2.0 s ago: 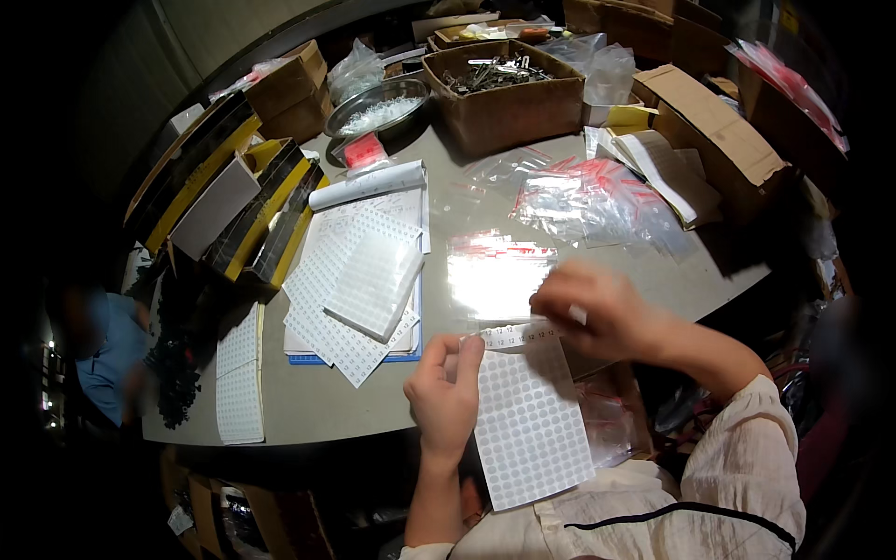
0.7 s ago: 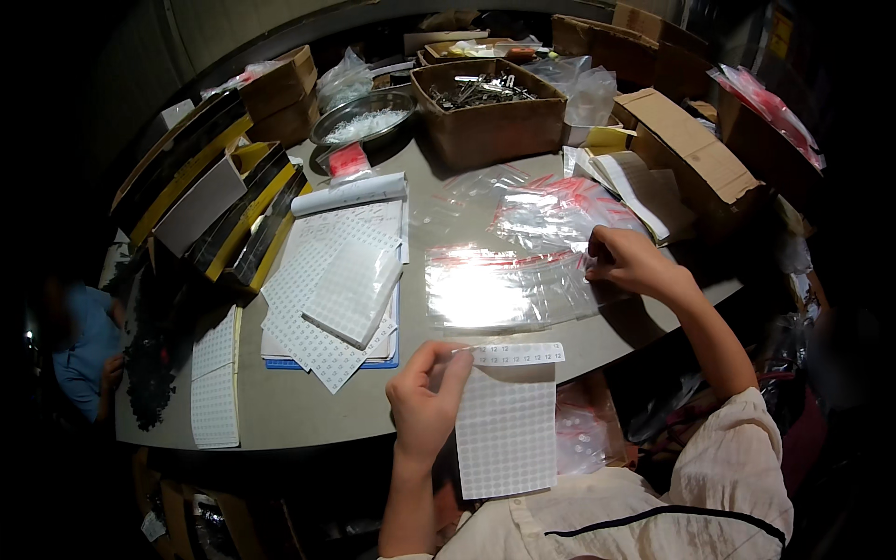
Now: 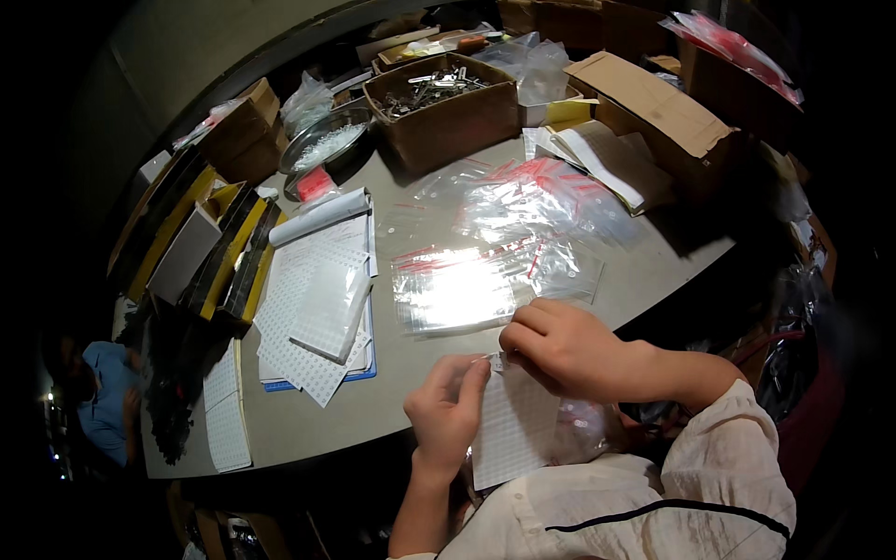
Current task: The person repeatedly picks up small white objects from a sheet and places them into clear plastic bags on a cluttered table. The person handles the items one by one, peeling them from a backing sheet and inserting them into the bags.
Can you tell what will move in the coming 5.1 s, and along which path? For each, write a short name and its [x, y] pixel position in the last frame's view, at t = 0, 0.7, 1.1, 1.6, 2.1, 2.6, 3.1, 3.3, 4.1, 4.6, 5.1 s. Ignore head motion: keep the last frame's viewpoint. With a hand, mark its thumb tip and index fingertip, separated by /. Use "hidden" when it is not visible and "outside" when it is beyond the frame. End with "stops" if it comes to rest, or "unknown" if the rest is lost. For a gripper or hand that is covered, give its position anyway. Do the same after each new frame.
white sheet of round number stickers: [514, 419] [504, 411] [503, 411] [499, 410] [493, 411] [497, 409] [493, 410] stops
left hand: [480, 364]/[478, 363] [462, 359]/[462, 361] [462, 359]/[461, 357] stops
right hand: [521, 360]/[514, 349] [589, 251]/[588, 242] [553, 267]/[550, 253] [522, 275]/[516, 264] [487, 350]/[491, 329] [506, 335]/[493, 320] [521, 268]/[529, 247] [525, 267]/[528, 252] [488, 289]/[479, 276] [488, 349]/[488, 324] [528, 313]/[500, 292]

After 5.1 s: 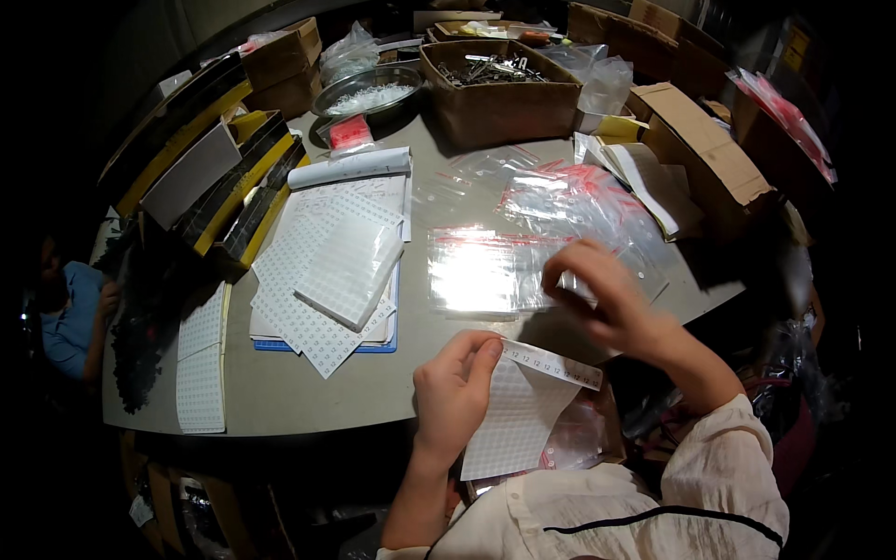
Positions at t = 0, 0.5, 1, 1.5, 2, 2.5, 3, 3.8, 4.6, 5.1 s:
white sheet of round number stickers: [514, 407] [516, 407] [505, 403] [502, 416] [499, 415] [494, 416] [515, 427] [522, 423] [505, 427] [507, 402]
left hand: [495, 343]/[495, 342] [496, 342]/[496, 342] [439, 357]/[441, 352] [452, 371]/[446, 363] [438, 361]/[436, 351] [439, 366]/[436, 354] [472, 403]/[476, 377] [491, 390]/[488, 372] [486, 360]/[483, 354] [472, 356]/[472, 331]
right hand: [569, 312]/[551, 285] [564, 274]/[552, 255] [561, 336]/[553, 298] [548, 355]/[548, 341] [544, 283]/[545, 272] [540, 309]/[529, 262] [541, 388]/[517, 374] [543, 390]/[523, 356] [531, 378]/[520, 375] [529, 274]/[535, 260]

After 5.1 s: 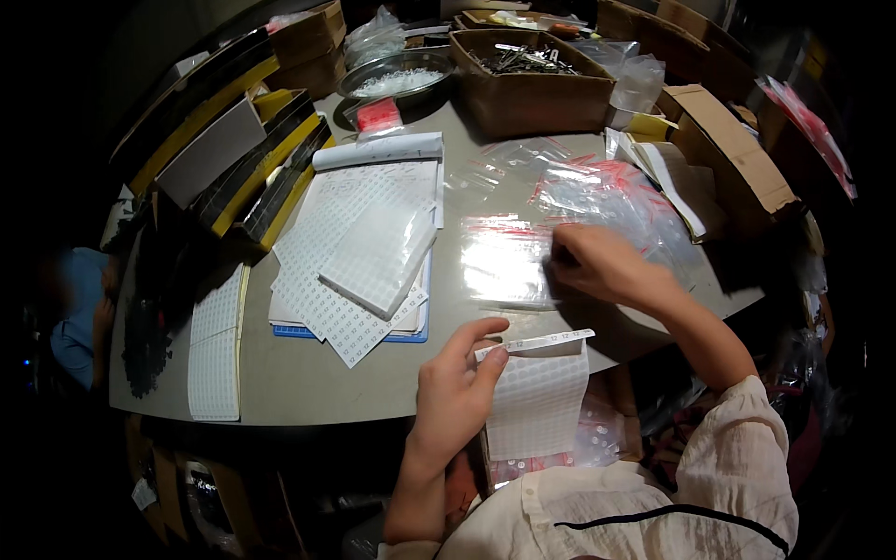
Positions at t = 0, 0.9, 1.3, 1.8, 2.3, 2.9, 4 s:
white sheet of round number stickers: [535, 398] [536, 402] [534, 405] [544, 400] [541, 399] [537, 398] [555, 394]
left hand: [501, 350]/[502, 324] [499, 350]/[500, 346] [502, 349]/[500, 348] [501, 348]/[496, 351] [501, 347]/[498, 348] stops
right hand: [557, 269]/[564, 255] [579, 258]/[585, 231] [540, 356]/[534, 336] [567, 319]/[561, 308] [561, 271]/[565, 254] [566, 258]/[559, 243] [549, 303]/[538, 289]

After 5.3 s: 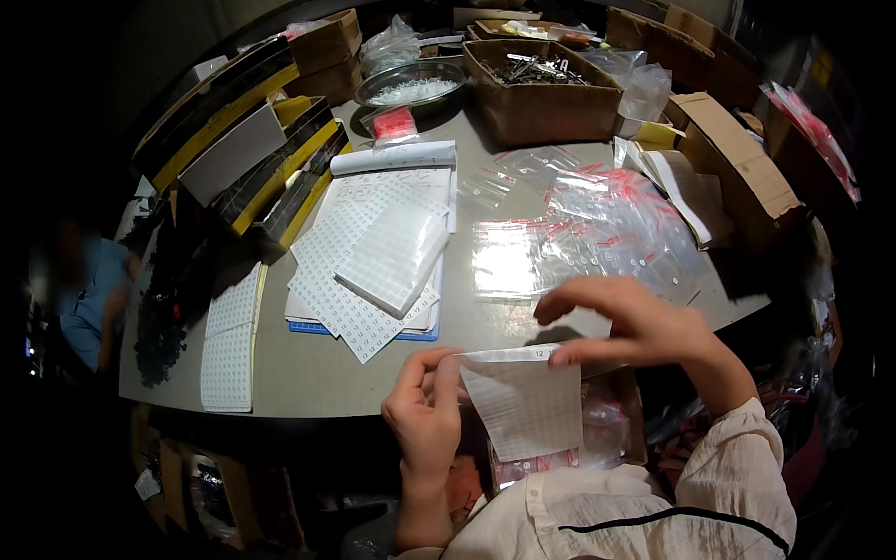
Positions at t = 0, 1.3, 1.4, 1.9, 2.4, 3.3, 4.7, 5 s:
left hand: [450, 360]/[456, 356] [504, 346]/[505, 340] [503, 348]/[504, 341] [497, 346]/[495, 341] [492, 344]/[490, 337] stops
right hand: [561, 353]/[551, 319] [549, 359]/[535, 339] [546, 350]/[531, 335] [554, 332]/[545, 314] [550, 246]/[556, 232] [560, 262]/[564, 237] [574, 354]/[557, 346] [536, 265]/[537, 257]

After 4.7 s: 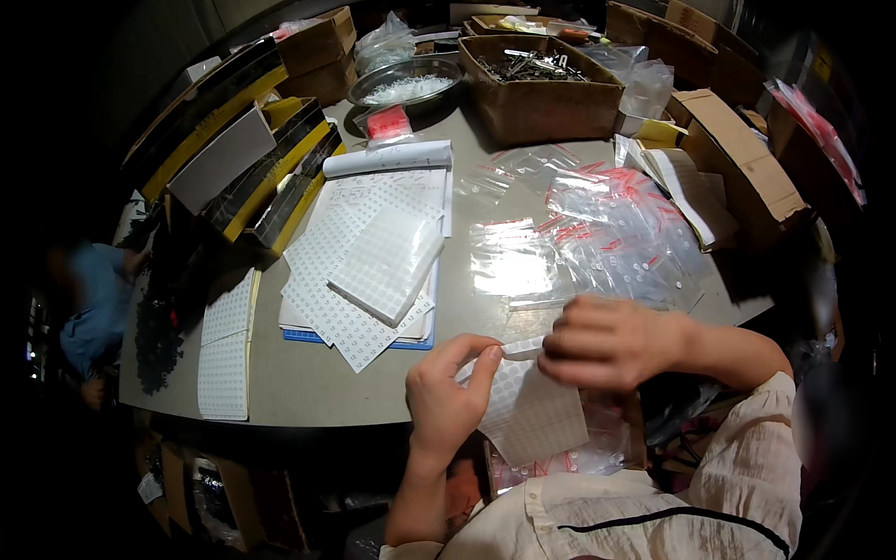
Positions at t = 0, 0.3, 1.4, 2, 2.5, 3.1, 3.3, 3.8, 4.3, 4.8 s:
white sheet of round number stickers: [535, 400] [535, 395] [539, 398] [539, 400] [535, 396] [520, 322] [499, 286] [405, 292] [370, 263] [368, 266]
left hand: [495, 349]/[492, 347] [489, 346]/[488, 343] [488, 351]/[487, 347] [491, 349]/[490, 344] [479, 348]/[483, 340] [420, 342]/[405, 311] [390, 356]/[404, 337] [373, 328]/[346, 271] [355, 232]/[337, 192] [472, 275]/[458, 266]
right hand: [573, 362]/[555, 355] [535, 269]/[536, 261] [522, 292]/[508, 270] [527, 263]/[524, 252] [512, 263]/[493, 240] [540, 286]/[524, 284] [560, 244]/[535, 237] [545, 308]/[507, 335] [525, 267]/[502, 248] [524, 271]/[508, 244]

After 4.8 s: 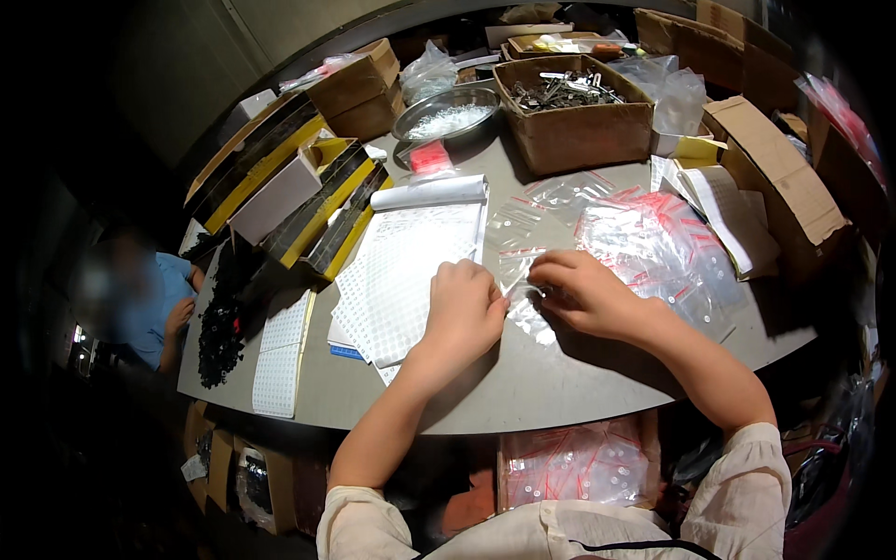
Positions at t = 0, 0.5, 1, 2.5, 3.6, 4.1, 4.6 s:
small clear zip bag with red strip: [526, 302] [521, 270] [509, 274] [519, 307] stops
left hand: [501, 305]/[489, 296] [516, 293]/[502, 272] [516, 293]/[500, 265] [524, 311]/[523, 304] [523, 314]/[521, 305] [524, 329]/[525, 310] [520, 337]/[518, 322]
right hand: [551, 302]/[535, 276] [548, 277]/[544, 242] [543, 305]/[537, 288] [549, 312]/[530, 299] [549, 314]/[536, 303] [549, 315]/[543, 309] [548, 321]/[541, 314]

